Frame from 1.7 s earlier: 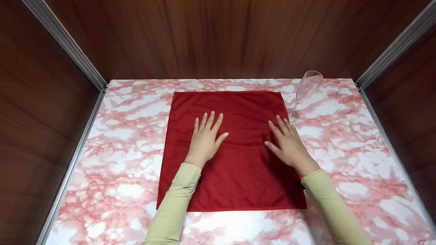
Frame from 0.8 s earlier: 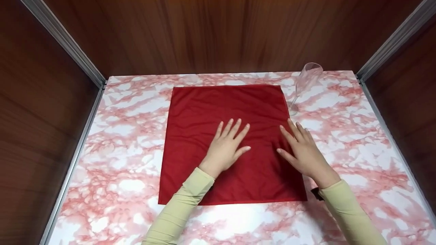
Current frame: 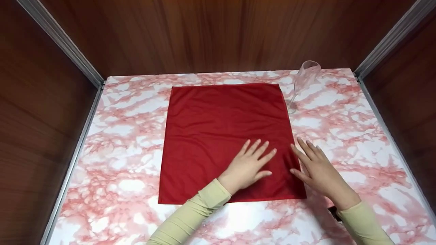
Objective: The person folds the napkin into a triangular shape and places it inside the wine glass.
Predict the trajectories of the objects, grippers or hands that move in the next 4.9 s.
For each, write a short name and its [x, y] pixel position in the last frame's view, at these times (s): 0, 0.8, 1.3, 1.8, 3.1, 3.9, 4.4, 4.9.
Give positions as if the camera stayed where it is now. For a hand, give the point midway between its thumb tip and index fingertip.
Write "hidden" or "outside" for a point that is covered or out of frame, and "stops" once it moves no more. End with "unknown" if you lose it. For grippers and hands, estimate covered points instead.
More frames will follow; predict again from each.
left hand: [277, 160] [283, 179] [280, 181] [276, 182] [276, 180] [276, 179] [279, 178] [277, 172]
right hand: [294, 156] [294, 180] [289, 183] [287, 182] [284, 175] [283, 168] [284, 165] [284, 164]

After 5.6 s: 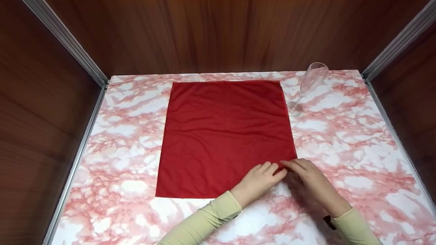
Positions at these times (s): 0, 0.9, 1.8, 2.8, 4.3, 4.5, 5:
left hand: [283, 171] [270, 157] [258, 147] [237, 137] [227, 140] [226, 138] [226, 133]
right hand: [288, 166] [289, 155] [274, 135] [280, 130] [264, 142] [260, 139] [255, 132]

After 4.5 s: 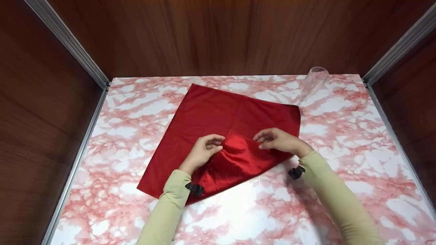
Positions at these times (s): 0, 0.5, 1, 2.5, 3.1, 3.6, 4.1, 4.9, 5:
red cloth napkin: [224, 140] [225, 139] [223, 136] [221, 140] [221, 141] [220, 139] [219, 133] [216, 129] [216, 129]
left hand: [226, 141] [226, 136] [216, 123] [211, 122] [214, 125] [210, 116] [205, 100] [199, 99] [198, 101]
right hand: [260, 142] [255, 136] [247, 119] [273, 139] [264, 138] [247, 118] [240, 102] [237, 95] [237, 95]

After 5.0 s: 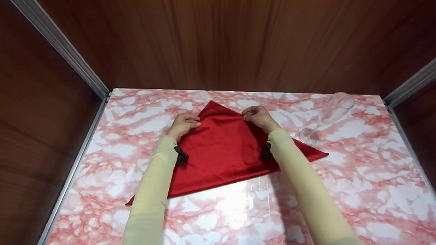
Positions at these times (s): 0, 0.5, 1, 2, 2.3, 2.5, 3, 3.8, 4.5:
red cloth napkin: [221, 151] [220, 150] [220, 149] [228, 161] [232, 167] [235, 172] [241, 182] [249, 189] [252, 186]
left hand: [203, 119] [199, 120] [197, 117] [196, 136] [201, 140] [205, 143] [211, 151] [219, 155] [222, 150]
right hand: [246, 115] [245, 112] [247, 111] [261, 127] [269, 135] [274, 141] [283, 151] [292, 160] [295, 157]

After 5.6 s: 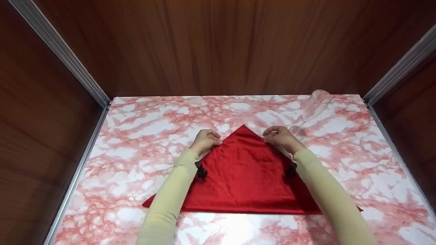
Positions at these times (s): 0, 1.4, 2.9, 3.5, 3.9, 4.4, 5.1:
red cloth napkin: [246, 176] [246, 173] [247, 174] [247, 174] [247, 174] [246, 168] [246, 164]
left hand: [224, 138] [222, 137] [195, 186] [194, 194] [195, 193] [190, 184] [216, 194]
right hand: [268, 135] [270, 133] [289, 187] [294, 195] [298, 194] [299, 185] [282, 193]

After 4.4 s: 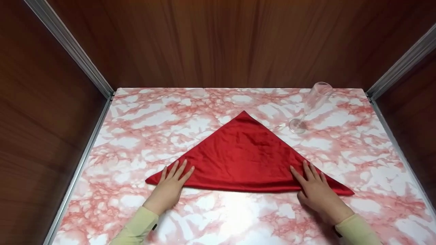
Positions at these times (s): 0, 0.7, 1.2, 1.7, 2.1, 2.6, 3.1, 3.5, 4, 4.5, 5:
left hand: [191, 174] [216, 183] [242, 193] unknown
right hand: [298, 177] [281, 184] [252, 194] [247, 192] unknown

